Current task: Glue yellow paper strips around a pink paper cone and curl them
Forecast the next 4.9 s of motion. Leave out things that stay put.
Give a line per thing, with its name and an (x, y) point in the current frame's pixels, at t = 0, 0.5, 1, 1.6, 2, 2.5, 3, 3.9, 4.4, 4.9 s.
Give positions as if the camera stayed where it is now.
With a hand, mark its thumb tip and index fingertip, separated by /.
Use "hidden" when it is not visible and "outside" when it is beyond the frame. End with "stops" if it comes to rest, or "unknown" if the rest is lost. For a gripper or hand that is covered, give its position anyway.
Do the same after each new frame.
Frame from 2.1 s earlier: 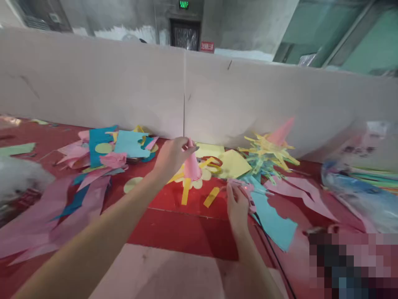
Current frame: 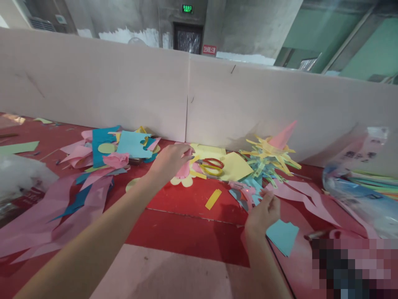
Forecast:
pink paper cone with yellow petal base: (183, 169) (190, 175) stops
yellow paper strip: (213, 199) (213, 199) (213, 199) (212, 199) (213, 197) (215, 193) (215, 189) (199, 196) (196, 196) (191, 189)
yellow paper strip: (213, 199) (213, 199) (213, 199) (212, 199) (213, 197) (215, 193) (214, 188) (199, 195) (196, 195) (209, 188)
left hand: (191, 155)/(191, 160) (194, 161)/(191, 165) (196, 163)/(197, 162) (183, 196)/(185, 188) (184, 195)/(186, 187) (182, 193)/(187, 190) (187, 194)/(192, 192) (188, 198)/(190, 205) (187, 195)/(187, 202) (182, 189)/(181, 198)
right hand: (272, 193)/(262, 192) (262, 189)/(254, 188) (258, 187)/(251, 188) (215, 194)/(221, 195) (213, 194)/(219, 195) (211, 199)/(216, 197) (217, 194)/(218, 190) (212, 193)/(209, 194) (207, 194)/(208, 196) (221, 190)/(221, 192)

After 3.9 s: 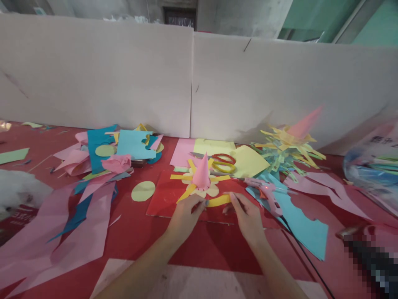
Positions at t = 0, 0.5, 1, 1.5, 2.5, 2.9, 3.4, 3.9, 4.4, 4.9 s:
pink hot glue gun: (267, 191) (267, 191) (267, 191) (265, 191) (263, 182) (252, 184) (239, 187) (229, 188) stops
yellow paper strip: (218, 200) (214, 200) (207, 192) (210, 189) (210, 215) stops
yellow paper strip: (218, 200) (215, 200) (228, 190) (231, 197) stops
left hand: (204, 202)/(206, 209) (202, 199)/(202, 207) (195, 192)/(195, 202) (198, 196)/(200, 195) (195, 199)/(206, 198) (189, 199)/(197, 194) (185, 196)/(189, 189) (189, 197)/(193, 192) stops
right hand: (232, 195)/(226, 196) (226, 197)/(225, 198) (241, 191)/(239, 192) (268, 190)/(273, 193) (266, 188)/(267, 192) (245, 190)/(255, 192) (235, 201)/(245, 195) (229, 201)/(237, 195) stops

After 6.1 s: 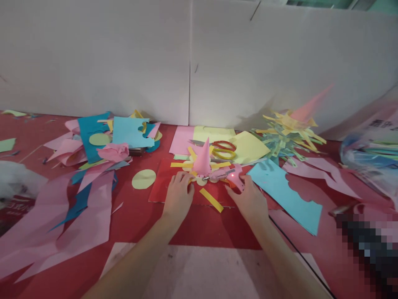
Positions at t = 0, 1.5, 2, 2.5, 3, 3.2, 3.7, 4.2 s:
pink hot glue gun: (230, 174) (270, 178) stops
yellow paper strip: (211, 200) (217, 206) (214, 199) (211, 191) (208, 184) (206, 181) stops
left hand: (189, 185)/(195, 180) (213, 214)/(222, 208) (210, 197)/(216, 199) (201, 185)/(207, 179) (204, 183)/(207, 179) (202, 184)/(207, 179) (200, 186)/(206, 179) (199, 186)/(203, 176)
right hand: (229, 187)/(238, 180) (248, 178)/(250, 177) (222, 197)/(221, 188) (221, 191)/(214, 188) (218, 194)/(211, 191) (216, 194)/(209, 193) (212, 194)/(206, 192) (211, 195)/(205, 193)

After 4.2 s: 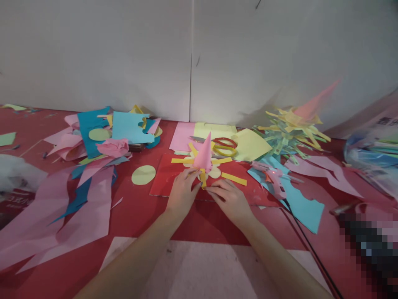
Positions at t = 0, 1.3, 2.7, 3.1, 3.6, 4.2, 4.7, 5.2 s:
left hand: (198, 183)/(202, 173) (200, 184)/(204, 176) (212, 198)/(209, 179) (214, 200)/(209, 179) (216, 201)/(208, 179) (218, 202)/(210, 181) (218, 203)/(211, 181) (197, 182)/(203, 173)
right hand: (211, 191)/(205, 189) (209, 192)/(203, 191) (216, 187)/(208, 182) (216, 186)/(209, 183) (216, 185)/(209, 182) (216, 186)/(208, 182) (215, 186)/(208, 183) (219, 185)/(212, 183)

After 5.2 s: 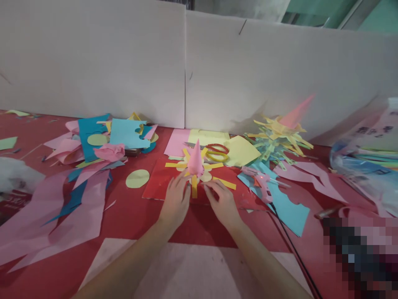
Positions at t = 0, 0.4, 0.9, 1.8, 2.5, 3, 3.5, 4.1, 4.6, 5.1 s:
pink hot glue gun: (261, 180) (261, 180) (261, 180) (261, 180) (261, 180) (261, 180) (253, 176) (244, 169) (226, 178) (227, 178)
yellow paper strip: (195, 187) (195, 187) (194, 184) (181, 183) (182, 179) (178, 180) (179, 181) (184, 185) stops
left hand: (187, 186)/(194, 177) (191, 136)/(191, 133) (197, 140)/(194, 145) (198, 147)/(198, 152) (198, 146)/(199, 150) (196, 154)/(196, 142) (200, 163)/(200, 152) (204, 164)/(205, 156) (203, 161)/(205, 157) (203, 160)/(205, 157)
right hand: (208, 188)/(202, 187) (214, 183)/(208, 183) (212, 184)/(207, 184) (212, 184)/(208, 183) (233, 178)/(230, 174) (272, 181)/(277, 184) unknown

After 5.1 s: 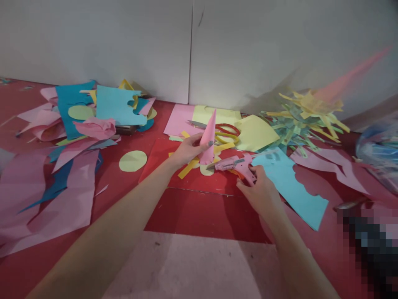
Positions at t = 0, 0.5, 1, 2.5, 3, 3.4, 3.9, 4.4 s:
pink hot glue gun: (239, 164) (240, 167) (244, 168) (291, 175) stops
yellow paper strip: (187, 169) (188, 170) (188, 169) (188, 168) (187, 169) (186, 178) stops
yellow paper strip: hidden hidden hidden (235, 171) (244, 172) (278, 167) (247, 181) (231, 180)
left hand: (213, 142)/(214, 138) (212, 142)/(213, 138) (212, 142)/(213, 138) (205, 133)/(208, 131) (210, 140)/(210, 136) (158, 98)/(175, 114) (239, 157)/(231, 160) (228, 155)/(220, 157)
right hand: (239, 180)/(247, 171) (239, 179)/(246, 171) (242, 180)/(248, 170) (245, 171)/(248, 169) (246, 171)/(250, 172) (264, 169)/(270, 170) (241, 178)/(247, 177) (232, 185)/(223, 176)

